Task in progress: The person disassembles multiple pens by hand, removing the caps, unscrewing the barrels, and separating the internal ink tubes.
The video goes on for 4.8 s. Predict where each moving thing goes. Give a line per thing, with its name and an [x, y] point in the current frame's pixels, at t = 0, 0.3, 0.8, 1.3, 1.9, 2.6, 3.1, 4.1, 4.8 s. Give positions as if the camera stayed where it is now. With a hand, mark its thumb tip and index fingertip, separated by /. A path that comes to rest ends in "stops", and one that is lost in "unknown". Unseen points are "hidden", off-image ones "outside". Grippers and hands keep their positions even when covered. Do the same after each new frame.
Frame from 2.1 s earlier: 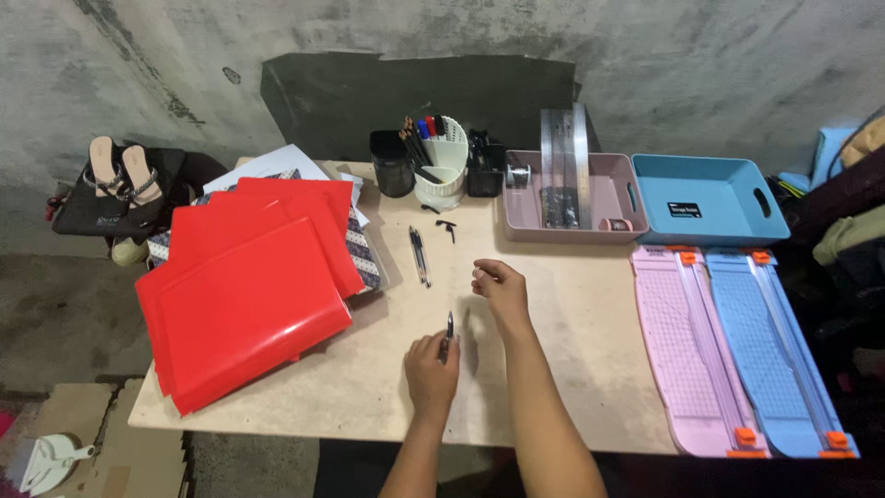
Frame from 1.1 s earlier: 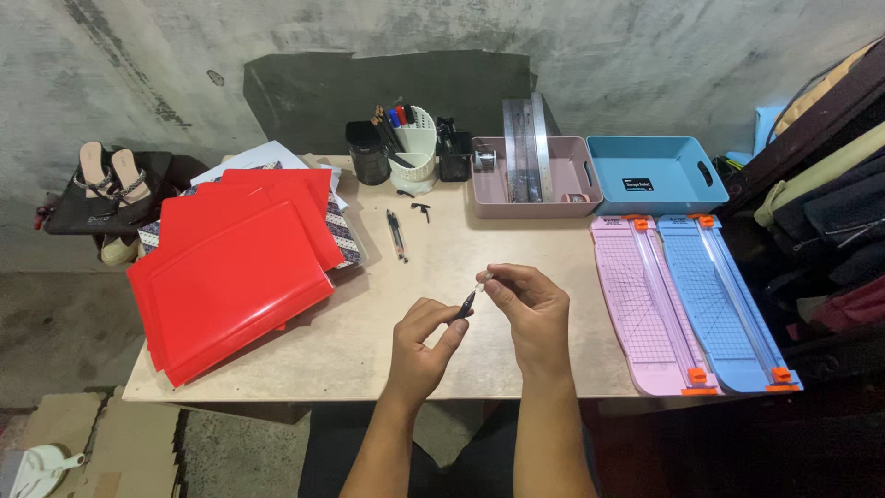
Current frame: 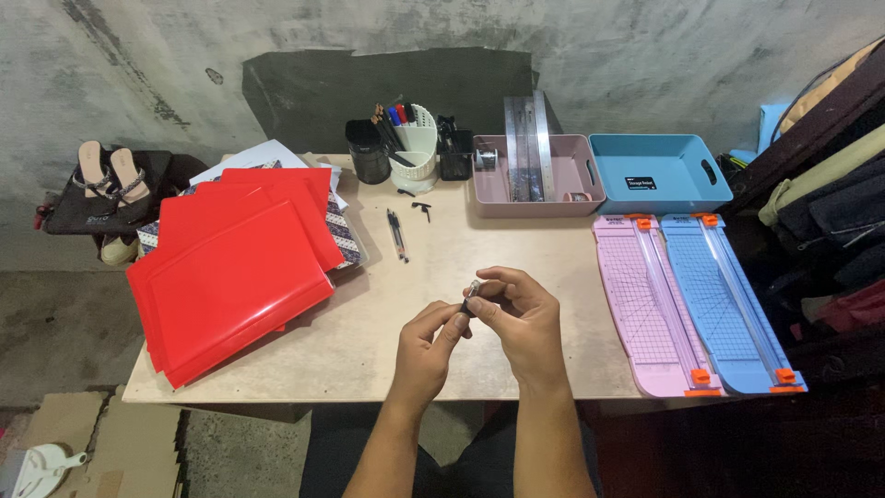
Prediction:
black gel pen: [465, 310] [464, 310] [433, 301] [425, 301] [426, 333] [428, 335] [423, 329] [458, 324] [463, 315]
clear pen cap: [473, 289] [470, 290] [409, 283] [410, 291] [411, 298] [418, 302] [415, 296] [468, 299] [469, 306]
black pen cap clip: [427, 214] [427, 214] [427, 214] [427, 214] [427, 214] [421, 213] [453, 266] [478, 289] [476, 297]
left hand: [465, 317]/[475, 313] [470, 319]/[475, 311] [424, 296]/[428, 286] [385, 290]/[389, 283] [416, 301]/[414, 297] [423, 308]/[418, 303] [417, 299]/[416, 292] [462, 313]/[463, 300] [466, 311]/[470, 306]
right hand: [471, 301]/[478, 275] [469, 303]/[476, 274] [457, 322]/[451, 306] [466, 314]/[463, 308] [454, 272]/[453, 270] [428, 222]/[427, 214] [455, 277]/[454, 264] [481, 297]/[481, 284] [477, 305]/[477, 290]

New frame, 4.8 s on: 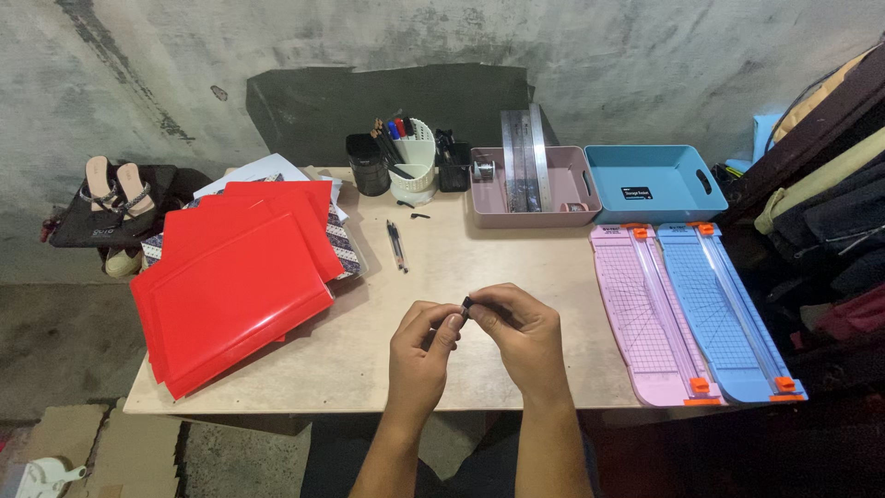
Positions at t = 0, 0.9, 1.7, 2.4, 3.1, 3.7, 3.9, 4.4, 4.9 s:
black gel pen: [458, 322] [462, 315] [468, 322] [463, 322] [442, 340] [487, 302] [508, 309] [462, 303] [432, 299]
clear pen cap: [463, 313] [466, 308] [472, 314] [467, 317] [443, 298] [441, 310] [435, 308] [422, 304] [412, 266]
black pen cap clip: [467, 303] [469, 299] [476, 302] [468, 307] [441, 288] [436, 307] [432, 305] [422, 299] [405, 255]
left hand: [460, 318]/[465, 313] [462, 313]/[466, 315] [467, 321]/[473, 317] [466, 324]/[465, 319] [439, 308]/[446, 302] [439, 320]/[435, 303] [452, 324]/[451, 308] [407, 306]/[410, 294] [426, 292]/[425, 278]
right hand: [471, 312]/[471, 297] [471, 309]/[471, 299] [480, 312]/[479, 299] [474, 320]/[469, 306] [449, 347]/[453, 290] [497, 305]/[497, 293] [466, 315]/[466, 308] [509, 303]/[499, 297] [458, 348]/[445, 340]

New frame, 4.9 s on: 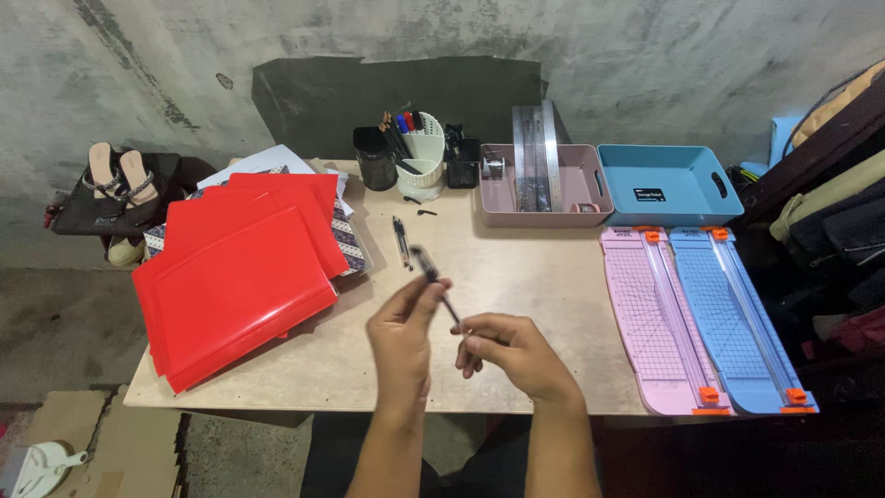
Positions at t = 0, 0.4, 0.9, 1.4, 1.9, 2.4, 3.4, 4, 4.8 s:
black gel pen: [442, 296] [440, 287] [444, 290] [443, 292] [507, 291] [498, 294] [509, 175] [467, 151] hidden
clear pen cap: [423, 261] [422, 252] [424, 255] [439, 256] [520, 268] [506, 275] hidden hidden hidden
black pen cap clip: [418, 252] [415, 240] [418, 244] [438, 244] [525, 258] [510, 266] hidden hidden hidden
left hand: [437, 289]/[435, 274] [437, 289]/[444, 277] [443, 293]/[449, 281] [447, 301]/[448, 287] [483, 347]/[486, 337] [481, 338]/[490, 335] [458, 324]/[457, 319] stops
right hand: [468, 346]/[455, 337] [457, 337]/[459, 335] [454, 341]/[467, 330] [463, 321]/[465, 308] [502, 293]/[502, 278] [496, 296]/[510, 256] [501, 180]/[506, 173] [468, 153]/[470, 145] [414, 257]/[420, 252]

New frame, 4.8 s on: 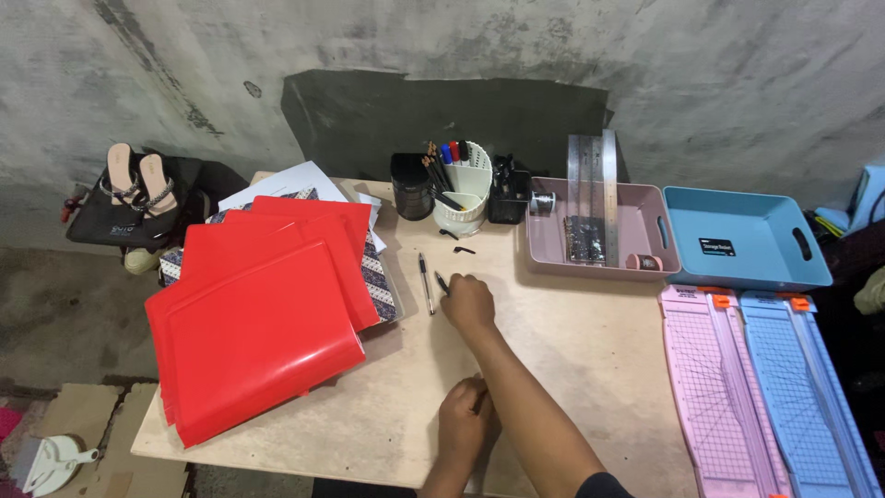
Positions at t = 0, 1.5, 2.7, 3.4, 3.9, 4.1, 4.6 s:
black gel pen: [444, 286] [535, 458] [557, 476] [537, 415] [539, 416] [530, 420] [506, 420]
left hand: [491, 392]/[491, 384] [515, 398]/[533, 390] [537, 416]/[549, 406] [469, 382]/[475, 372] [467, 386]/[483, 380] [471, 396]/[478, 385] [495, 403]/[499, 386]
right hand: [447, 297]/[454, 291] [527, 436]/[517, 430] [536, 420]/[521, 416] [586, 418]/[577, 403] [597, 401]/[587, 400] [575, 401]/[565, 403] [547, 428]/[551, 420]

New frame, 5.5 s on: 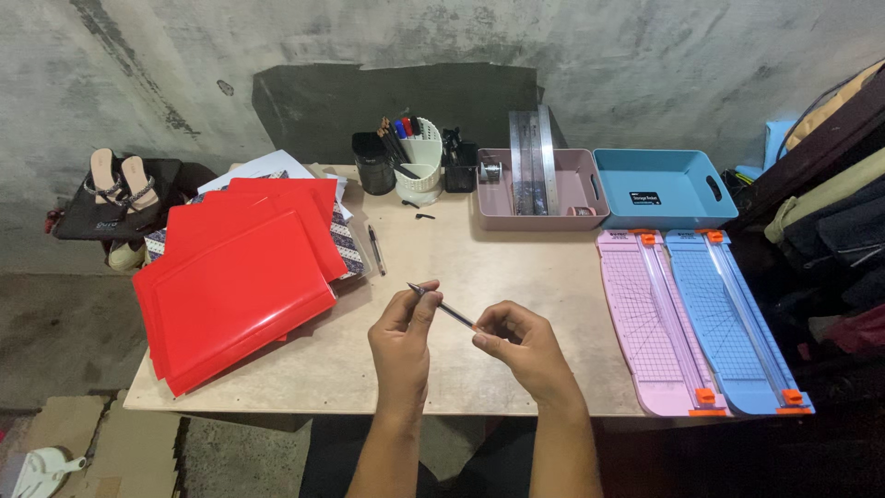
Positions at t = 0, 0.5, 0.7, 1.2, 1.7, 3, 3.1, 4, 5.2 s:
black gel pen: [447, 308] [440, 304] [441, 301] [421, 316] [423, 296] [421, 302] [421, 301] [453, 337] [451, 337]
clear pen cap: hidden hidden hidden hidden hidden hidden [456, 240] [484, 273] [471, 289]
left hand: [434, 297]/[439, 287] [436, 295]/[434, 283] [446, 299]/[445, 289] [408, 289]/[419, 284] [432, 291]/[427, 292] [430, 295]/[426, 294] [430, 296]/[426, 295] [466, 315]/[470, 307] [460, 318]/[470, 311]
right hand: [473, 339]/[477, 329] [464, 336]/[462, 327] [458, 343]/[452, 330] [434, 362]/[452, 369] [451, 298]/[452, 294] [447, 224]/[445, 214] [451, 240]/[451, 233] [487, 283]/[490, 265] [474, 299]/[472, 277]

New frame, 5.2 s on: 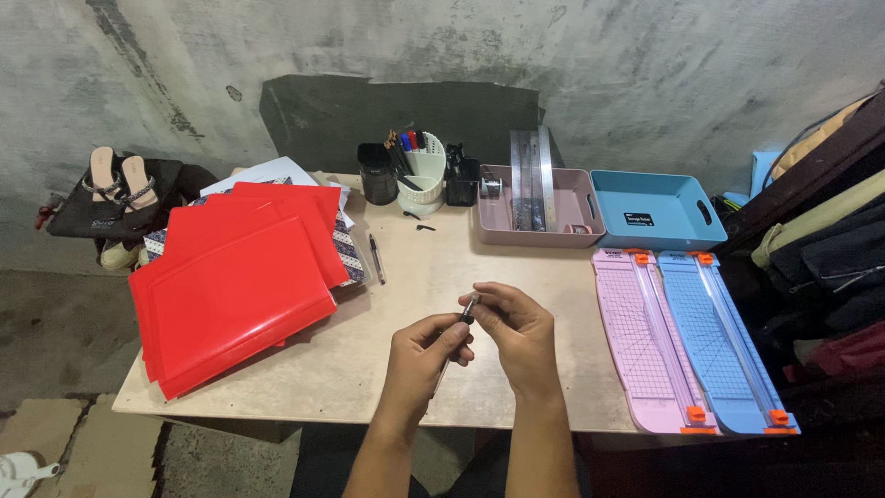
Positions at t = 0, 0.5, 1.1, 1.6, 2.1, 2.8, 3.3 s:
black gel pen: [452, 346] [448, 344] [450, 320] [453, 323] [453, 320] [421, 321] [430, 319]
clear pen cap: [473, 300] [465, 301] [446, 279] [444, 279] [443, 280] [403, 286] [423, 290]
left hand: [462, 328]/[470, 322] [456, 320]/[466, 317] [441, 289]/[448, 280] [449, 294]/[446, 285] [445, 294]/[444, 284] [407, 293]/[412, 293] [426, 297]/[420, 294]
right hand: [476, 309]/[475, 289] [468, 312]/[466, 286] [449, 330]/[440, 323] [448, 338]/[449, 333] [446, 333]/[454, 331] [451, 331]/[451, 326] [431, 246]/[426, 234]

